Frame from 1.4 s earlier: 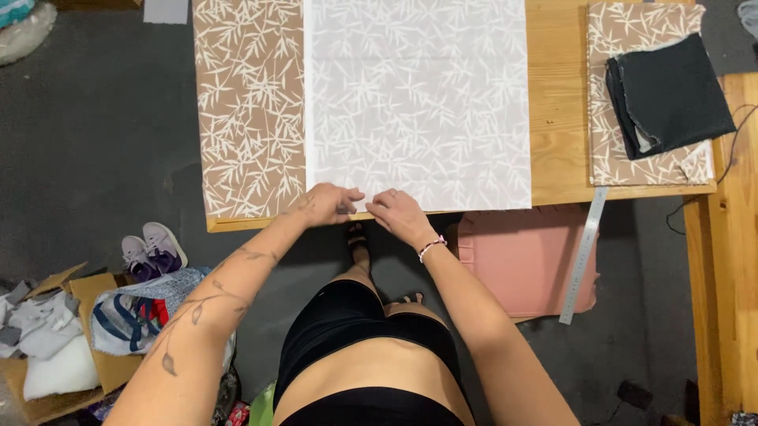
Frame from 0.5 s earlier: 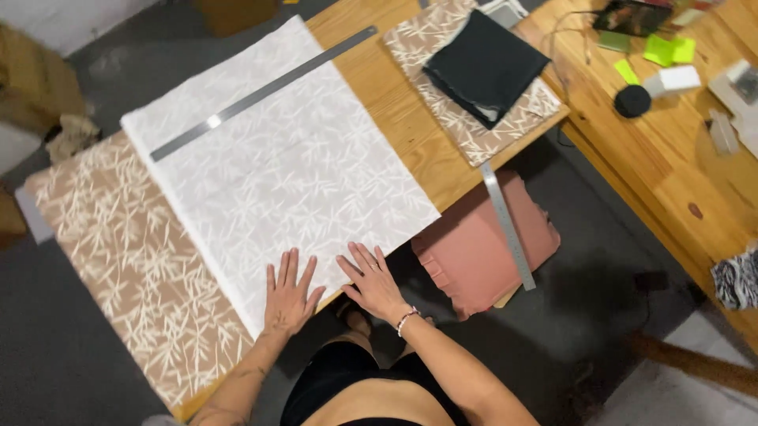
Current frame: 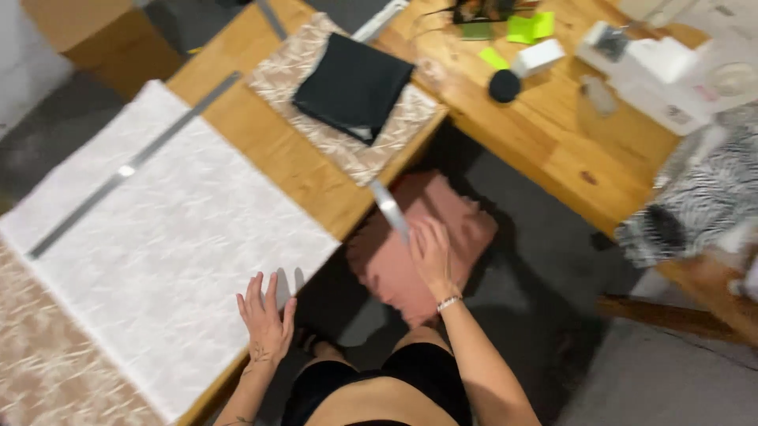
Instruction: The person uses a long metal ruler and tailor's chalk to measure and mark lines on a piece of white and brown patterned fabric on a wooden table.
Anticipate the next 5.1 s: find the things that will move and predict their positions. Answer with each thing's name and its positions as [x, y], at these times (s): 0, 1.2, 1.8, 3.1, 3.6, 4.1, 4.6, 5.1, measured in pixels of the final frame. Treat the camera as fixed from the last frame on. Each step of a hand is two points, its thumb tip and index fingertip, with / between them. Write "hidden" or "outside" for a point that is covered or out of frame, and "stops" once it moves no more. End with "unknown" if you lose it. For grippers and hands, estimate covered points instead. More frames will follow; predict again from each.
small translucent pin box: [598, 95] [580, 98] [325, 277] [211, 307] [208, 302] [203, 306] [199, 300] [150, 349]
left hand: [290, 299]/[275, 276] [464, 243]/[461, 236] [332, 288]/[316, 265] [220, 321]/[206, 306] [203, 324]/[189, 304] [205, 326]/[193, 311] [215, 313]/[201, 300] [177, 336]/[160, 338]
right hand: [415, 231]/[412, 222] [573, 116]/[592, 99] [325, 286]/[316, 273] [218, 282]/[212, 280] [230, 284]/[231, 278] [224, 284]/[219, 277] [205, 276]/[200, 280] [228, 259]/[224, 256]

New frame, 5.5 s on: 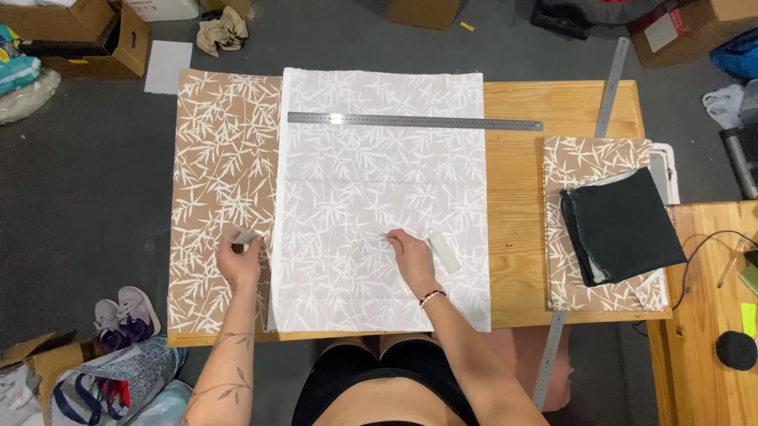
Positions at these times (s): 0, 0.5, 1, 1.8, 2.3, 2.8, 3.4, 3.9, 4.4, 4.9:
left hand: [262, 241]/[244, 233] [260, 254]/[224, 241] [403, 342]/[412, 324] [411, 348]/[433, 323] [432, 361]/[449, 325] [426, 360]/[445, 328] [434, 354]/[442, 326] [435, 354]/[444, 328] [436, 352]/[444, 328] [391, 356]/[391, 325]
right hand: [391, 240]/[388, 239] [403, 247]/[399, 243] [440, 283]/[435, 279] [458, 322]/[456, 316] [459, 331]/[459, 325] [457, 331]/[460, 325] [458, 328]/[454, 324] [450, 327]/[459, 322] [402, 270]/[409, 256] [421, 274]/[419, 271]

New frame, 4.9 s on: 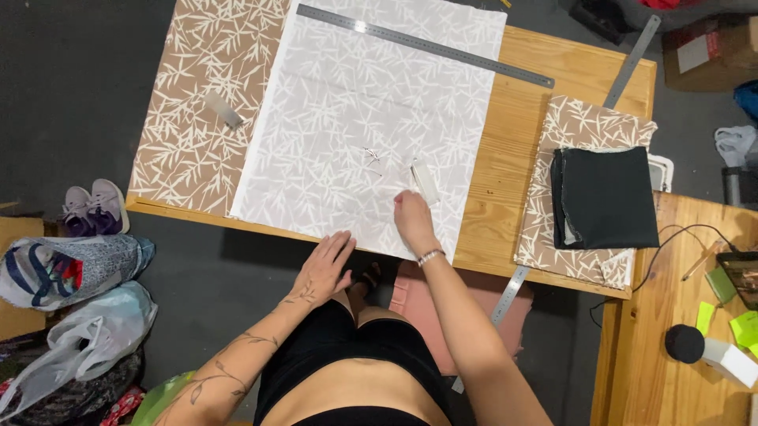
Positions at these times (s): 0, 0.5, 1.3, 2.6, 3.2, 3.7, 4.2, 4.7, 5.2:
left hand: [350, 270]/[356, 239] [334, 263]/[334, 237] [328, 258]/[332, 237] [326, 203]/[332, 179] [340, 236]/[360, 215] [283, 239]/[304, 210] [226, 235]/[243, 205] [248, 214]/[252, 210] [243, 221]/[246, 218]
right hand: [399, 203]/[398, 201] [349, 242]/[351, 240] [343, 240]/[342, 237] [374, 184]/[378, 188] [422, 239]/[423, 237] [418, 243]/[433, 225] [412, 231]/[414, 233] [266, 219]/[271, 218] [268, 220]/[273, 220]

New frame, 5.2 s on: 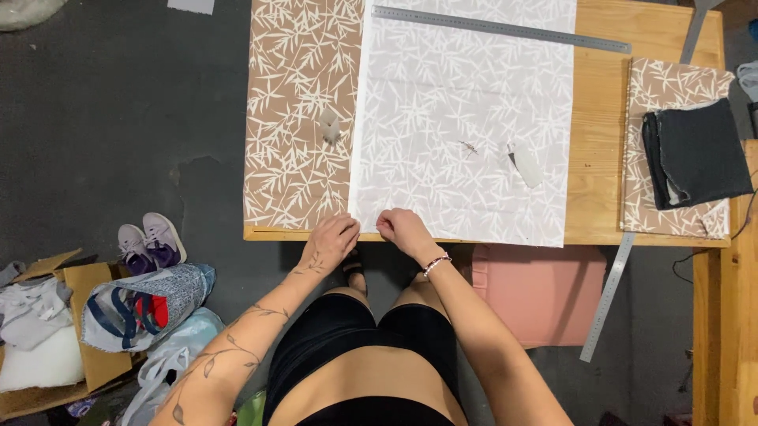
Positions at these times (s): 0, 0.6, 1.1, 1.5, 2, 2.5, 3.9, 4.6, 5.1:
clear plastic box lid: [525, 166] [525, 166] [525, 166] [525, 166] [525, 166] [525, 166] [533, 158] stops
left hand: [358, 233]/[359, 230] [361, 243]/[362, 227] [360, 244]/[364, 227] [352, 244]/[361, 228] [409, 205]/[412, 191] [423, 186]/[419, 157] [470, 210]/[478, 181] [420, 176]/[417, 147] [394, 207]/[408, 180]
right hand: [379, 229]/[381, 228] [375, 228]/[377, 226] [370, 225]/[374, 221] [377, 233]/[385, 229] [527, 202]/[541, 195] [524, 198]/[554, 177] [502, 203]/[501, 174] [488, 166]/[494, 159] [466, 158]/[467, 164]

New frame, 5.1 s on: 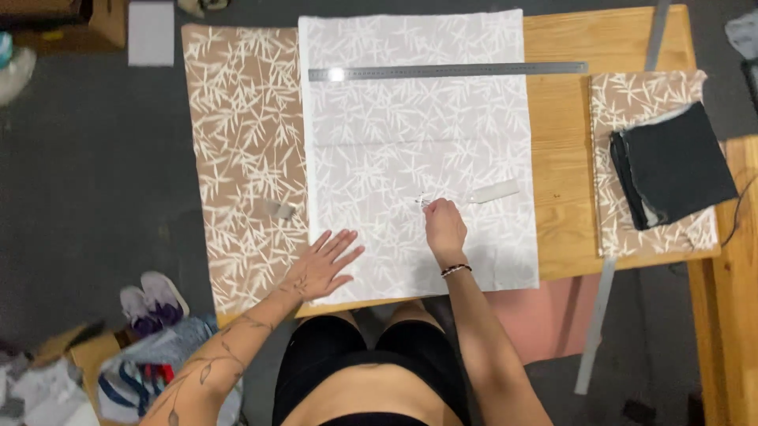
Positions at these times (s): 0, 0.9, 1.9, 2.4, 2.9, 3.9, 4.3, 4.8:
left hand: [355, 278]/[365, 248] [321, 300]/[326, 240] [319, 300]/[323, 241] [319, 293]/[323, 242] [318, 290]/[322, 244] [348, 268]/[344, 251] [382, 246]/[381, 214] [389, 219]/[376, 184]
right hand: [427, 209]/[430, 214] [399, 253]/[400, 252] [328, 262]/[332, 260] [326, 251]/[328, 251] [327, 251]/[330, 250] [426, 249]/[432, 245] [455, 235]/[479, 216] [464, 213]/[474, 189]

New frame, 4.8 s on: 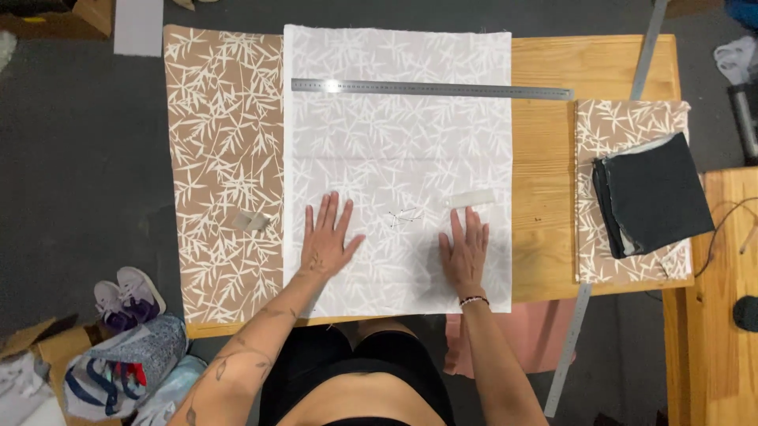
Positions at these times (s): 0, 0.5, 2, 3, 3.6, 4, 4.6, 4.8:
left hand: [364, 237]/[352, 201] [353, 217]/[330, 187] [297, 255]/[294, 224] [288, 204]/[299, 206] [279, 202]/[286, 196] [282, 200]/[290, 193] [277, 198]/[285, 197] [277, 199]/[286, 198]
right hand: [440, 234]/[452, 211] [452, 210]/[476, 188] [421, 221]/[426, 224] [307, 218]/[309, 214] [296, 216]/[301, 216] [298, 211]/[301, 211] [295, 200]/[301, 202] [294, 199]/[303, 203]

